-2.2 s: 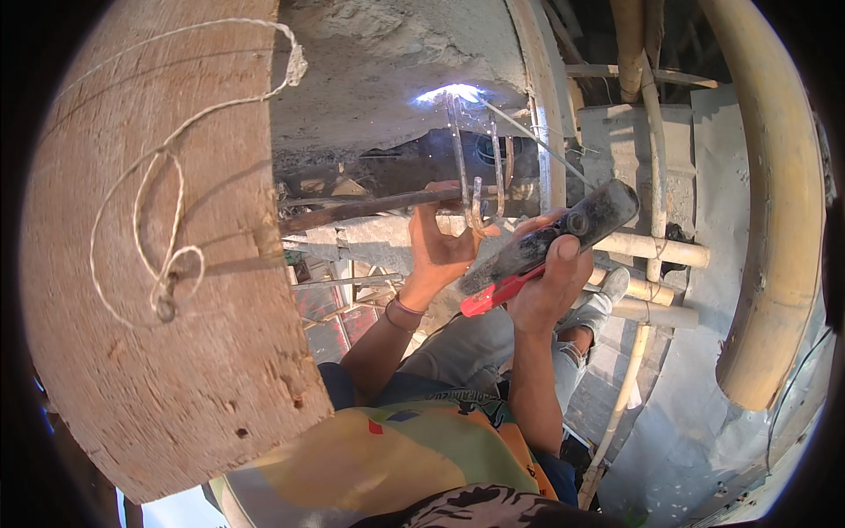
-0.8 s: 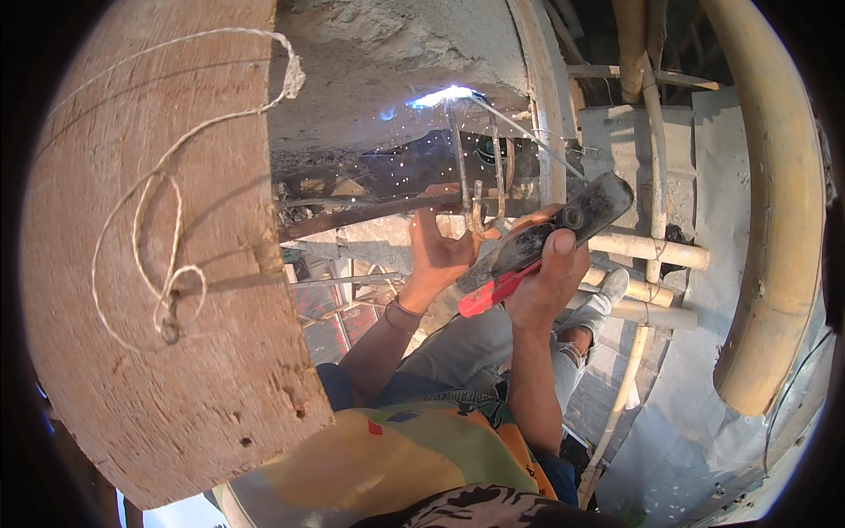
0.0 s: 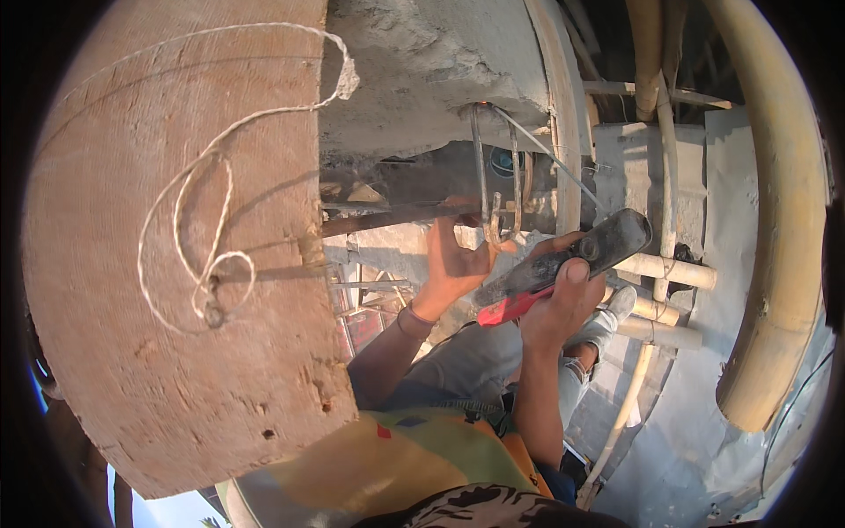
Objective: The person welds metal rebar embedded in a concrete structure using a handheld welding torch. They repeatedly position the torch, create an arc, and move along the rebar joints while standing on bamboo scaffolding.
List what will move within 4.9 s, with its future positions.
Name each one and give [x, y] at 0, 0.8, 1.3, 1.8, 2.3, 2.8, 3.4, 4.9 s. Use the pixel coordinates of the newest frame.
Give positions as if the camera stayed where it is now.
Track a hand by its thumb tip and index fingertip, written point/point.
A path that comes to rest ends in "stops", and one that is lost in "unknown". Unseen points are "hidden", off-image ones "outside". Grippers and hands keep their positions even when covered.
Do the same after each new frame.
red and black welding electrode holder: [561, 265] [554, 253] [553, 250] [551, 247] [550, 242] [549, 238] [553, 251] [545, 232]
left hand: [517, 240]/[475, 201] [515, 239]/[475, 201] [510, 240]/[474, 200] [512, 245]/[471, 198] [501, 234]/[477, 202] [504, 240]/[473, 200] [503, 239]/[478, 204] [497, 232]/[472, 205]
right hand: [580, 263]/[557, 240] [568, 248]/[545, 227] [568, 241]/[546, 223] [565, 238]/[542, 222] [558, 233]/[545, 216] [555, 230]/[543, 212] [560, 239]/[545, 222] [549, 197]/[551, 181]

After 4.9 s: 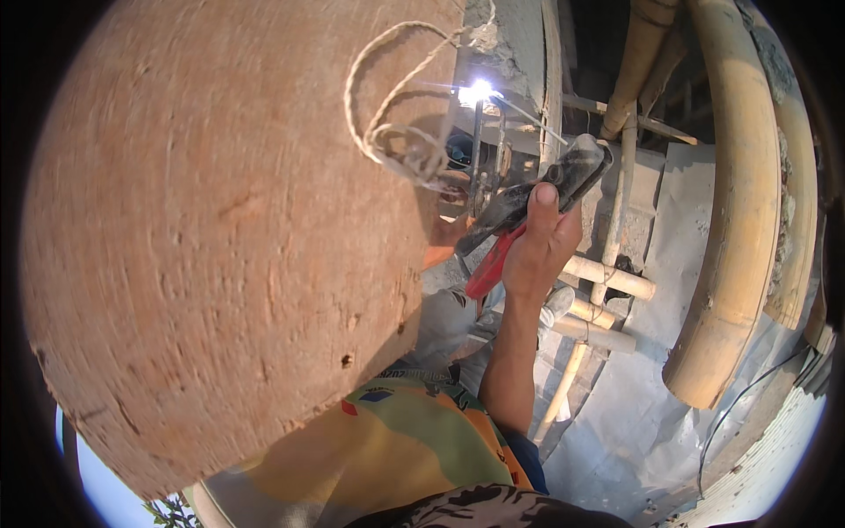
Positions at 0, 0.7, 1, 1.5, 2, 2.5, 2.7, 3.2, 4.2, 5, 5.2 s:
red and black welding electrode holder: [531, 210] [529, 206] [528, 204] [529, 200] [526, 196] [535, 231] [552, 295] [557, 380] [574, 397] [518, 400] [500, 380]
left hand: [466, 211]/[447, 182] [466, 211]/[448, 181] [466, 210]/[450, 178] [467, 211]/[449, 177] [467, 214]/[450, 180] [472, 211]/[452, 177] [484, 209]/[453, 178] [448, 262]/[432, 238] [393, 321]/[388, 319] [507, 426]/[517, 385] [493, 407]/[504, 375]
right hand: [546, 179]/[539, 169] [545, 174]/[537, 161] [540, 172]/[535, 159] [544, 165]/[529, 172] [538, 162]/[523, 174] [552, 206]/[537, 192] [597, 298]/[567, 257] [596, 387]/[582, 348] [622, 408]/[604, 376] [482, 429]/[515, 383] [455, 408]/[499, 367]

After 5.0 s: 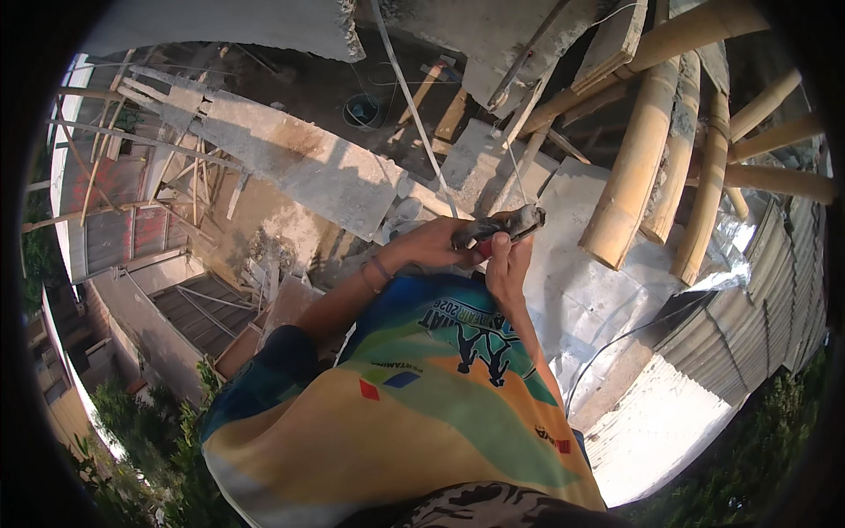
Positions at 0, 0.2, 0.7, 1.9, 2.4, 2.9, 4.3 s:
red and black welding electrode holder: [500, 231] [485, 217] [449, 168] [499, 179] [517, 176] [484, 130] [455, 19]
left hand: [480, 263]/[481, 236] [464, 250]/[470, 229] [414, 210]/[416, 188] unknown
right hand: [496, 231]/[500, 216] [474, 213]/[485, 207] [423, 175]/[440, 170] [495, 187]/[489, 183] [516, 183]/[516, 169] [481, 116]/[491, 135] [441, 11]/[453, 29]

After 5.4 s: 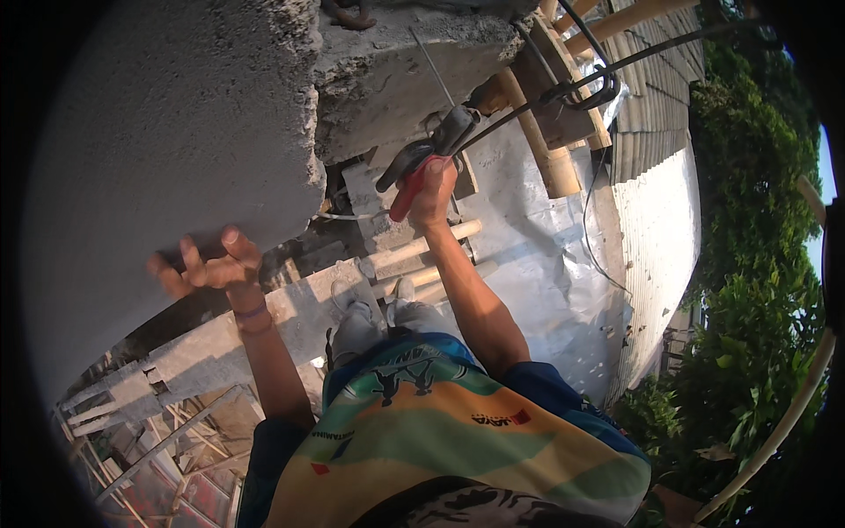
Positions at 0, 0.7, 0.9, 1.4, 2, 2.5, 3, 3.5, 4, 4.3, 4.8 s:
red and black welding electrode holder: [428, 161] [497, 252] [489, 230] [482, 188] [469, 180] stops
left hand: [227, 232]/[185, 237] [285, 282]/[266, 280] [349, 298]/[339, 296] [381, 316]/[384, 311] [381, 330]/[383, 322] stops
right hand: [438, 165]/[415, 165] [498, 252]/[494, 249] [486, 224]/[485, 215] [473, 178]/[479, 152] [456, 174]/[468, 143] stops

